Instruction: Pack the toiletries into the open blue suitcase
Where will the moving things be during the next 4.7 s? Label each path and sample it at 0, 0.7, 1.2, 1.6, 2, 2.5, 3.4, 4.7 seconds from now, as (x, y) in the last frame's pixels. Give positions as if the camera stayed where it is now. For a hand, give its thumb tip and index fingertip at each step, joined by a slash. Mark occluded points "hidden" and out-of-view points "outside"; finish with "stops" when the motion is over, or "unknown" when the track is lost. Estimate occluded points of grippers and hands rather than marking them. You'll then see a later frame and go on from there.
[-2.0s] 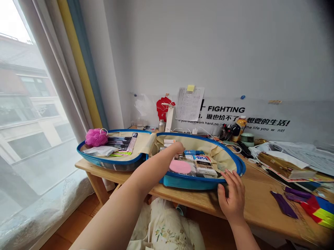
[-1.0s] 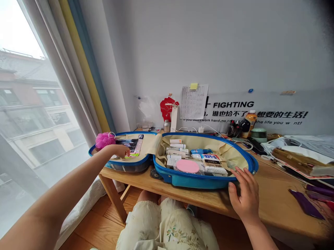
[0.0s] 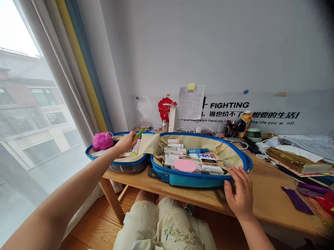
green toothbrush: (138, 135) hidden hidden (170, 153) stops
pink toothbrush: hidden hidden hidden hidden (125, 153) (127, 150) hidden (171, 158)
left hand: (137, 138)/(137, 137) (175, 153)/(176, 152) (170, 156)/(174, 151) (140, 136)/(142, 135) (124, 157)/(128, 152) (128, 153)/(129, 150) (173, 158)/(173, 155) (134, 150)/(134, 148)

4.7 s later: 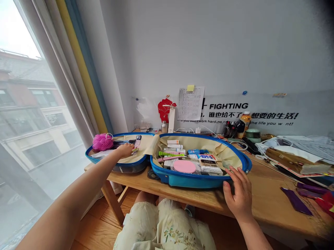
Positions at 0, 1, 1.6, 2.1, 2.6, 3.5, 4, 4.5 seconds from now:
magenta bath pouf: (103, 142) (103, 142) (103, 142) (104, 142) (138, 121) (207, 149) stops
left hand: (133, 151)/(134, 149) (175, 155)/(177, 152) (143, 137)/(145, 133) (104, 144)/(102, 142) (135, 126)/(134, 124) (200, 150)/(199, 141) unknown

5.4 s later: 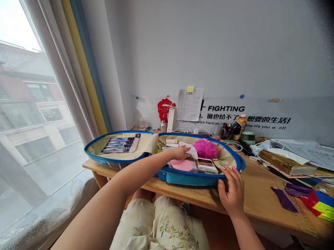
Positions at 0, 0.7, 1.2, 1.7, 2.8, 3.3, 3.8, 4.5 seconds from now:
open blue suitcase: (165, 156) (165, 156) (165, 156) (165, 156) (165, 156) (165, 156) (162, 155) (178, 159)
multipack of dark toothbrushes: (121, 144) (121, 144) (121, 144) (119, 142) (174, 150) stops
left hand: (190, 156)/(190, 149) (173, 144)/(173, 137) (130, 150)/(128, 146) (129, 149)/(127, 144) (163, 151)/(175, 152) (152, 148)/(159, 146) (126, 162)/(129, 161) (148, 166)/(151, 167)
right hand: (221, 180)/(220, 168) (220, 179)/(219, 168) (220, 179)/(220, 167) (221, 179)/(220, 168) (221, 180)/(219, 168) (220, 180)/(220, 168) (218, 179)/(220, 174) (255, 182)/(253, 180)

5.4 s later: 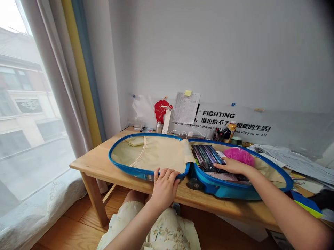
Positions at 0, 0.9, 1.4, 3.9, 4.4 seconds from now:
open blue suitcase: (194, 163) (187, 162) stops
white soft packet: (222, 156) (222, 156) (222, 156) hidden (137, 146)
multipack of dark toothbrushes: (210, 159) (208, 157) hidden (140, 145) (140, 145)
left hand: (175, 178)/(179, 175) (127, 164)/(131, 160) (126, 166)/(130, 161) (131, 170)/(132, 161) (131, 170)/(131, 161)
right hand: (212, 163)/(217, 162) (218, 158)/(219, 156) unknown

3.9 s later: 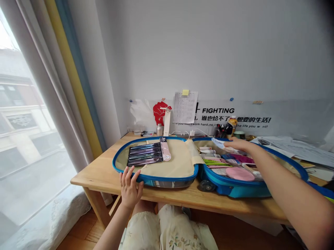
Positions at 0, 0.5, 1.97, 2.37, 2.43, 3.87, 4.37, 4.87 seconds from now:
magenta bath pouf: (247, 154) (247, 154) (247, 154) (247, 154) (247, 154) hidden (239, 152) (213, 128)
white soft packet: hidden (144, 154) (137, 165) stops
round pink sponge: (240, 174) (240, 174) (234, 172) (233, 144) (223, 140) (158, 169) stops

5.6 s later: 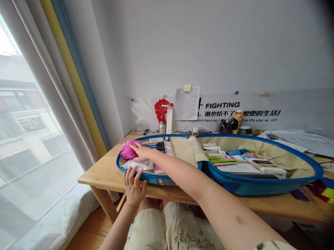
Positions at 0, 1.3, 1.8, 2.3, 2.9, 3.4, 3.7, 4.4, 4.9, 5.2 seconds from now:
box of cotton swabs: (268, 167) hidden (239, 139) (164, 162) stops
pink toothbrush: (224, 163) (224, 163) (224, 163) (224, 163) (224, 163) (224, 163) (224, 163) (224, 165) (225, 158) (229, 148)
green toothbrush: (223, 160) (223, 160) (223, 160) (223, 160) (223, 160) (223, 160) (223, 160) (222, 162) (223, 161) (226, 151)

